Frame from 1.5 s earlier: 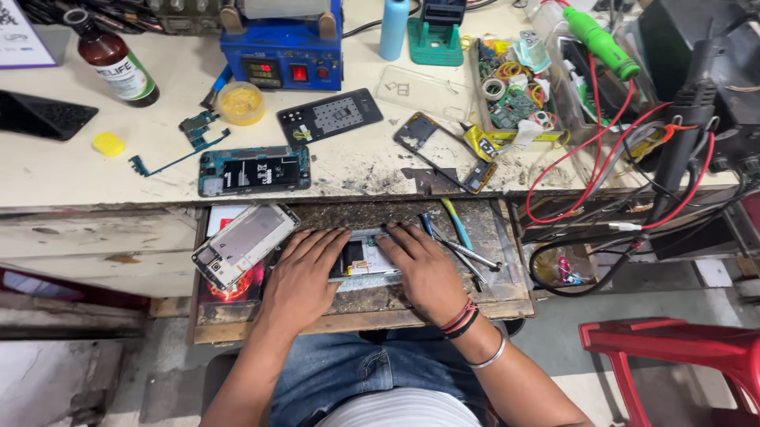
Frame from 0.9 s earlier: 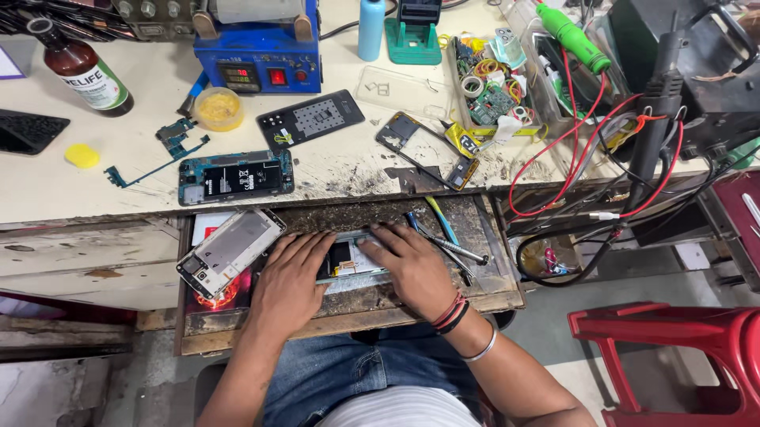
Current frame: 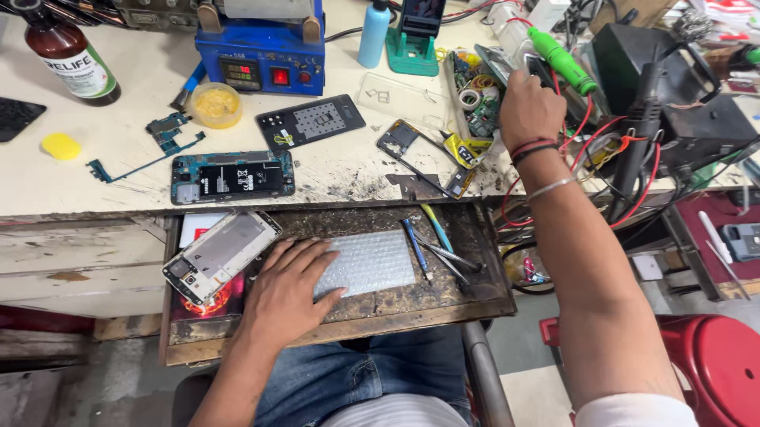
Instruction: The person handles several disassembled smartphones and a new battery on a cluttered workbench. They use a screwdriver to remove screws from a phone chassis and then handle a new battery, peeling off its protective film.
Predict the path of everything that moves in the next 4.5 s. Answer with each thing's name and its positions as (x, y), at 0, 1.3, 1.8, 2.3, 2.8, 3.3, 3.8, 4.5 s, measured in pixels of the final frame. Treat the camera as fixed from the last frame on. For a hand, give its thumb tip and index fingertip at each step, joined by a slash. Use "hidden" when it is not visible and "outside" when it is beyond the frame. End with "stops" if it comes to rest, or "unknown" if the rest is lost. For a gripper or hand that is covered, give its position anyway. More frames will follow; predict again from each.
opened phone with pale green frame and white battery: (498, 68) (507, 86) stops
white phone with cartoon sticker: hidden hidden hidden (509, 129) (473, 152) (443, 177) (372, 212) (369, 218)
left hand: (341, 290)/(332, 251) (332, 291)/(327, 252) (335, 288)/(328, 252) (337, 290)/(331, 258) (340, 289)/(334, 259) (361, 279)/(353, 237) (400, 255)/(383, 187) (398, 261)/(381, 190)

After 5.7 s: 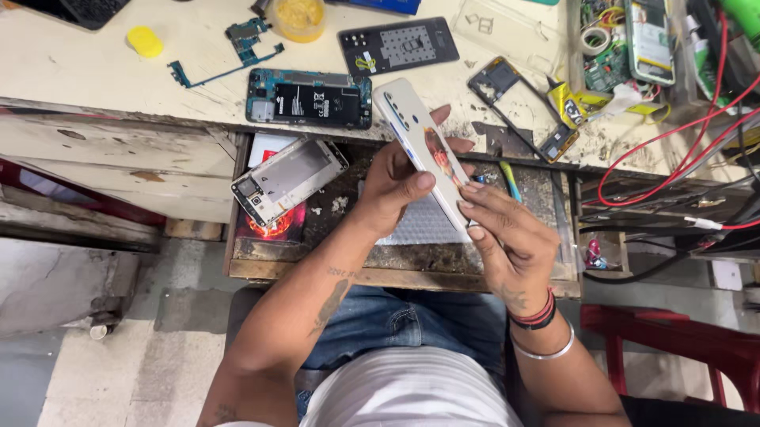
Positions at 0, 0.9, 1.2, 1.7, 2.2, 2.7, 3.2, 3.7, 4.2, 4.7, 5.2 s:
white phone with cartoon sticker: (427, 157) (410, 142) (405, 143) (407, 148) (406, 143) (420, 150) (471, 151) (478, 163) (476, 195) (405, 219) (421, 213)
left hand: (429, 182)/(446, 118) (376, 140)/(444, 118) (368, 134)/(452, 122) (368, 127)/(448, 116) (368, 116)/(448, 112) (387, 125)/(460, 131) (455, 184)/(468, 166) (455, 192)/(467, 175) (442, 219)/(451, 180) (395, 218)/(399, 188) (405, 225)/(404, 178)
right hand: (464, 224)/(465, 204) (433, 218)/(435, 206) (425, 225)/(422, 214) (434, 210)/(442, 191) (453, 164)/(468, 120) (493, 134)/(483, 108) (521, 139)/(525, 117) (531, 154)/(547, 131) (546, 198)/(551, 186) (538, 248)/(546, 239) (527, 269)/(539, 258)

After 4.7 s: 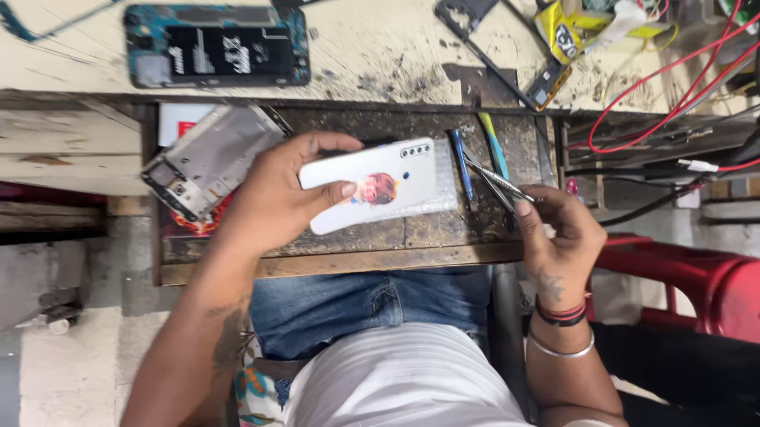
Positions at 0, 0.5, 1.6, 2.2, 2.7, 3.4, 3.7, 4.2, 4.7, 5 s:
white phone with cartoon sticker: (368, 185) (386, 175) (379, 198) stops
silver precision screwdriver: (503, 183) (503, 183) (503, 183) (503, 183) (503, 183) (503, 183) (503, 183) (503, 183) (478, 173) (460, 185)
left hand: (355, 186)/(357, 148) (368, 192)/(362, 135) (381, 234)/(374, 163) (384, 241)/(377, 174) (384, 242)/(377, 177) (383, 243)/(374, 171) (381, 244)/(374, 174) (380, 247)/(374, 175) (378, 244)/(373, 173) (385, 243)/(378, 169)
right hand: (519, 202)/(528, 191) (508, 225)/(520, 212) (564, 143)/(567, 132) (564, 49)/(548, 40) (443, 154)/(438, 142) (434, 195)/(423, 174) (463, 181)/(461, 162) (482, 183)/(490, 172) (486, 187)/(499, 175) (513, 178)/(523, 172)

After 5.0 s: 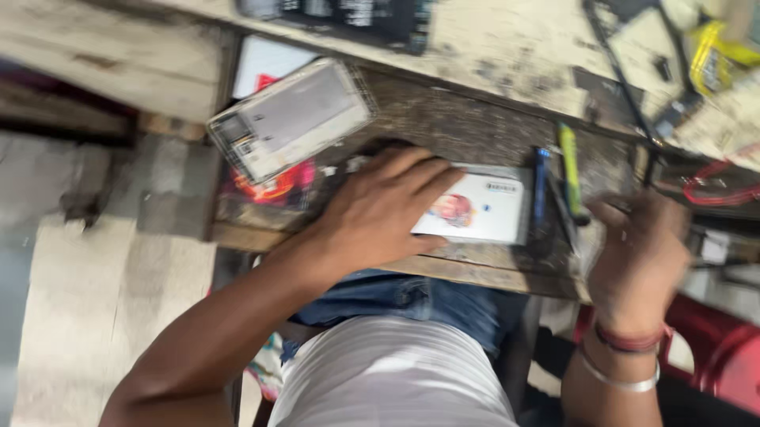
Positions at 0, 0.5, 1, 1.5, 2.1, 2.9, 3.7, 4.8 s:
silver precision screwdriver: (538, 204) (500, 228) (401, 144) (327, 145) (389, 124) (387, 135) (510, 59) outside
left hand: (443, 247)/(457, 168) (449, 219)/(459, 203) (248, 143)/(253, 136) (232, 143)/(226, 120) (323, 163)/(302, 132) (324, 164)/(309, 154) (327, 143)/(309, 103) (374, 75)/(382, 12)
right hand: (599, 210)/(612, 207) (499, 240)/(516, 223) (417, 141)/(432, 132) (337, 142)/(345, 126) (402, 115)/(412, 107) (395, 127)/(408, 117) (543, 40)/(581, 14) outside

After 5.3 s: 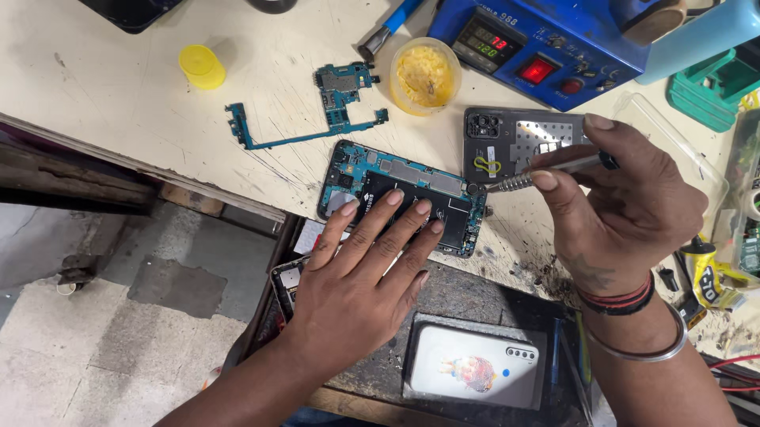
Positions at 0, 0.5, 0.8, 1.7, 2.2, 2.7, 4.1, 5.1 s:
silver precision screwdriver: (549, 173) (532, 181) (536, 170) (524, 182) (530, 174) (529, 178) (586, 185) (369, 324)
left hand: (420, 273)/(435, 228) (421, 272)/(435, 228) (420, 273)/(435, 229) (415, 265)/(432, 231) (413, 265)/(433, 230) (414, 264)/(433, 229) (425, 272)/(439, 228) (247, 207)/(240, 199)
right hand: (539, 166)/(592, 127) (519, 182)/(541, 149) (518, 182)/(555, 130) (510, 193)/(542, 135) (515, 183)/(551, 129) (504, 186)/(540, 135) (567, 182)/(571, 179) (371, 333)/(374, 315)

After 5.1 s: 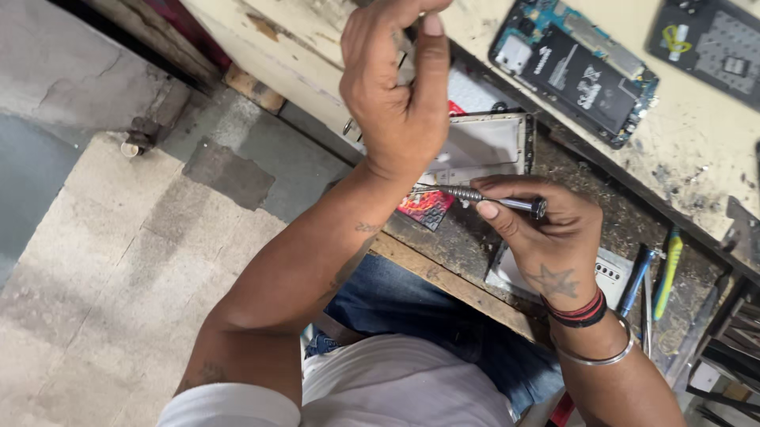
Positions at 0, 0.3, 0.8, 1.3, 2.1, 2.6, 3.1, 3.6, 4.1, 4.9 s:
silver precision screwdriver: (481, 197) (477, 199) (625, 185) (650, 186) (644, 191) (678, 180) outside outside outside outside
left hand: (431, 20)/(435, 1) (438, 22)/(442, 8) (534, 145)/(546, 115) (552, 174)/(564, 148) (541, 164)/(554, 149) (555, 160)/(563, 119) (505, 56)/(527, 11) (515, 54)/(521, 5) (507, 46)/(510, 3) (512, 56)/(524, 25)
right hand: (482, 205)/(488, 189) (477, 207)/(483, 191) (647, 191)/(639, 190) (679, 190)/(669, 191) (655, 187)/(650, 190) (711, 182)/(701, 186) outside outside outside outside

